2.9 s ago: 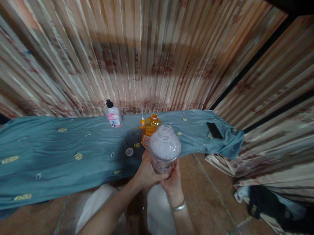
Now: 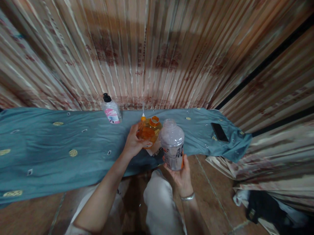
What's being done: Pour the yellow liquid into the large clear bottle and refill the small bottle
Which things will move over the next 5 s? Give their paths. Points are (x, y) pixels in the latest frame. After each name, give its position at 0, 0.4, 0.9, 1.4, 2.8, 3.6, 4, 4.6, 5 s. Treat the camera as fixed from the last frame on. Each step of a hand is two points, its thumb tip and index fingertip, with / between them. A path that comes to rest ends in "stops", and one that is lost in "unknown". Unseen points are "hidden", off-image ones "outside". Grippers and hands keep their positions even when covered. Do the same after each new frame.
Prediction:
large clear plastic bottle: (173, 146) (176, 147) (180, 147) hidden (190, 147) (194, 149) (196, 148) stops
small orange bottle: (148, 133) (150, 131) (153, 131) (154, 131) stops
right hand: (182, 154)/(175, 151) (186, 155)/(181, 153) (191, 156)/(185, 152) unknown

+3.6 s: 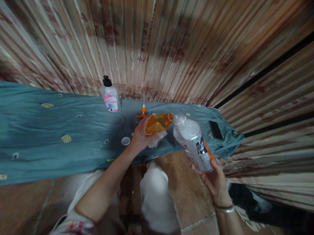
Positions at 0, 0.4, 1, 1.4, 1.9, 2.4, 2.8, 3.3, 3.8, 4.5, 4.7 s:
large clear plastic bottle: (193, 144) (195, 143) (196, 143) (198, 143) (199, 144) stops
right hand: (209, 158)/(204, 150) (211, 158)/(206, 150) (213, 155)/(207, 146) (215, 156)/(209, 145) (218, 157)/(211, 150) (218, 157)/(212, 149) (219, 156)/(212, 150) (218, 157)/(212, 152) (219, 158)/(213, 148) stops

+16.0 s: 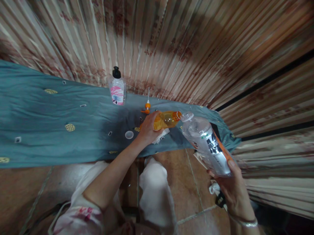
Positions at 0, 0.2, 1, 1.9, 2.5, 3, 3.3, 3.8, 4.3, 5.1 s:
right hand: (225, 158)/(216, 148) (226, 158)/(217, 148) (228, 160)/(219, 150) (229, 161)/(219, 151) (229, 161)/(219, 152) stops

